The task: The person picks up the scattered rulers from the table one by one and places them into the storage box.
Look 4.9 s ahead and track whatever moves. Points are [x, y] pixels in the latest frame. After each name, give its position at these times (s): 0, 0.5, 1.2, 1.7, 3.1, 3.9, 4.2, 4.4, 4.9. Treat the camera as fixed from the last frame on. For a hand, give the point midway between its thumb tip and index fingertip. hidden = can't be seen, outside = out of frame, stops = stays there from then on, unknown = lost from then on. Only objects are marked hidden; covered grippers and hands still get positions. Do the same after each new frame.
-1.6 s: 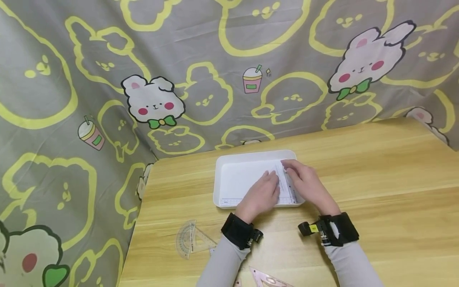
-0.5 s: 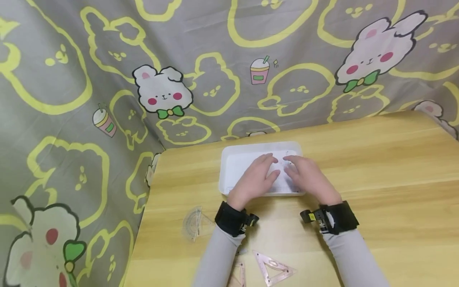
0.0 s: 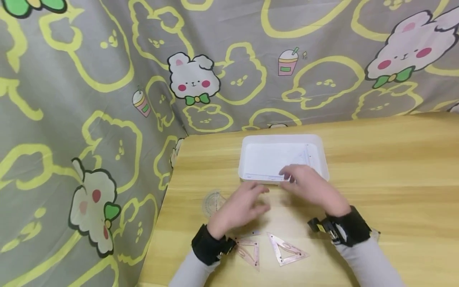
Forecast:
pink isosceles set square: [285, 250] [283, 252] [286, 247] [283, 188] [288, 171] stops
left hand: [275, 200] [281, 251] [283, 244] [282, 183] [286, 160] [285, 160] [284, 159] [283, 159] [276, 152]
right hand: [286, 181] [289, 240] [296, 246] [296, 189] [301, 166] [305, 164] [304, 165] [305, 165] [297, 163]

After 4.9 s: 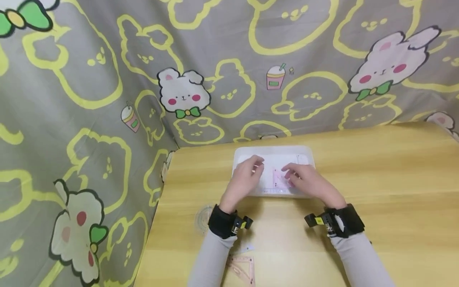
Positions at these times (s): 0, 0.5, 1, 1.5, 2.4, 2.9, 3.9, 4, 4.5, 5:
long pink set square: [244, 268] [244, 268] [244, 262] [244, 266] [251, 235] [263, 195] [269, 169] [268, 170] [265, 175] [264, 177]
left hand: [268, 163] [251, 202] [245, 259] [250, 273] [251, 237] [263, 200] [268, 166] [266, 167] [265, 170] [263, 170]
right hand: [289, 173] [263, 200] [250, 259] [253, 279] [262, 232] [278, 191] [286, 161] [283, 163] [278, 167] [275, 169]

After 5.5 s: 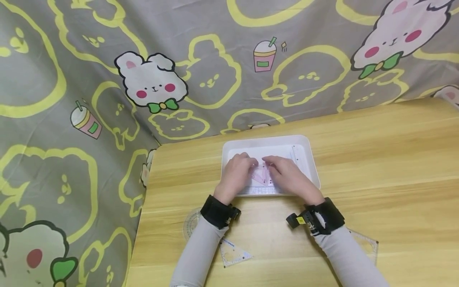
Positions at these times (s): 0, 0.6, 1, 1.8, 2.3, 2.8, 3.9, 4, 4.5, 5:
small clear isosceles set square: [232, 254] [232, 254] [232, 254] [226, 251] [229, 254] [236, 259] [268, 167] [269, 163] [271, 155] [273, 155]
left hand: [259, 167] [253, 158] [244, 152] [237, 252] [238, 262] [242, 262] [265, 160] [266, 156] [268, 150] [268, 149]
right hand: [271, 162] [275, 158] [262, 162] [237, 251] [242, 262] [248, 258] [288, 160] [289, 158] stops

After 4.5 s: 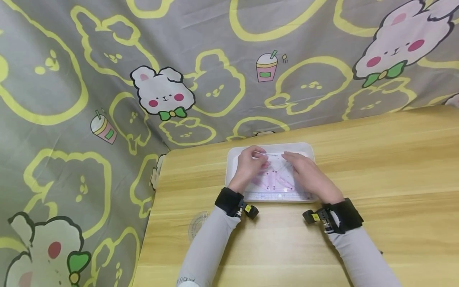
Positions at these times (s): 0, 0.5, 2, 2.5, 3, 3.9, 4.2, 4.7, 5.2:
long clear set square: [368, 257] [368, 257] [368, 257] [368, 257] [368, 257] [376, 267] [377, 268] [375, 267] [365, 265]
left hand: [272, 156] [272, 155] [284, 164] [287, 163] [291, 176] [388, 281] [388, 286] [384, 279] [361, 261]
right hand: [291, 161] [290, 162] [318, 140] [318, 139] [330, 142] [377, 272] [380, 273] [380, 272] [369, 260]

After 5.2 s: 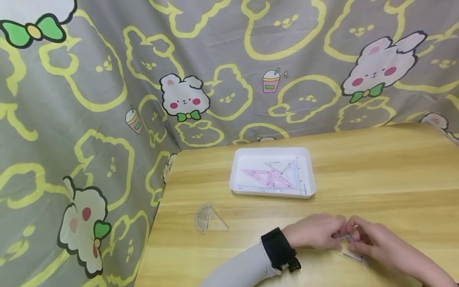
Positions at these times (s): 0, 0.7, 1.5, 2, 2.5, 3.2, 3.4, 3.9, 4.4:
long clear set square: [349, 247] [307, 196] [257, 163] [250, 164] [245, 169] [246, 176] [247, 176] [245, 178] [243, 177]
left hand: [346, 243] [308, 192] [254, 163] [252, 160] [248, 162] [244, 166] [247, 168] [246, 166] [226, 168]
right hand: [352, 240] [307, 190] [268, 161] [260, 166] [258, 172] [257, 173] [257, 173] [255, 173] [238, 178]

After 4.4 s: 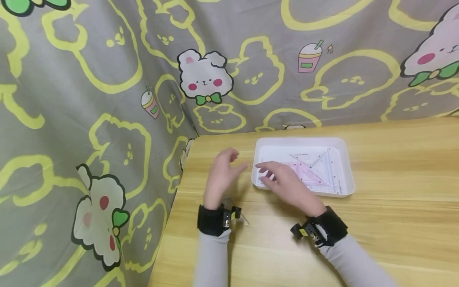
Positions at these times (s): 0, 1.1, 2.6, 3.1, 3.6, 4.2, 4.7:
gray-tinted transparent set square: [244, 219] [245, 222] [245, 206] [255, 188] [272, 163] [271, 152] [268, 153]
transparent semicircular protractor: hidden [233, 224] [240, 212] [240, 212] hidden hidden hidden
left hand: [249, 161] [241, 212] [245, 206] [251, 185] [271, 162] [269, 150] [265, 151]
right hand: [263, 173] [245, 205] [252, 208] [266, 186] [285, 166] [282, 157] [280, 157]

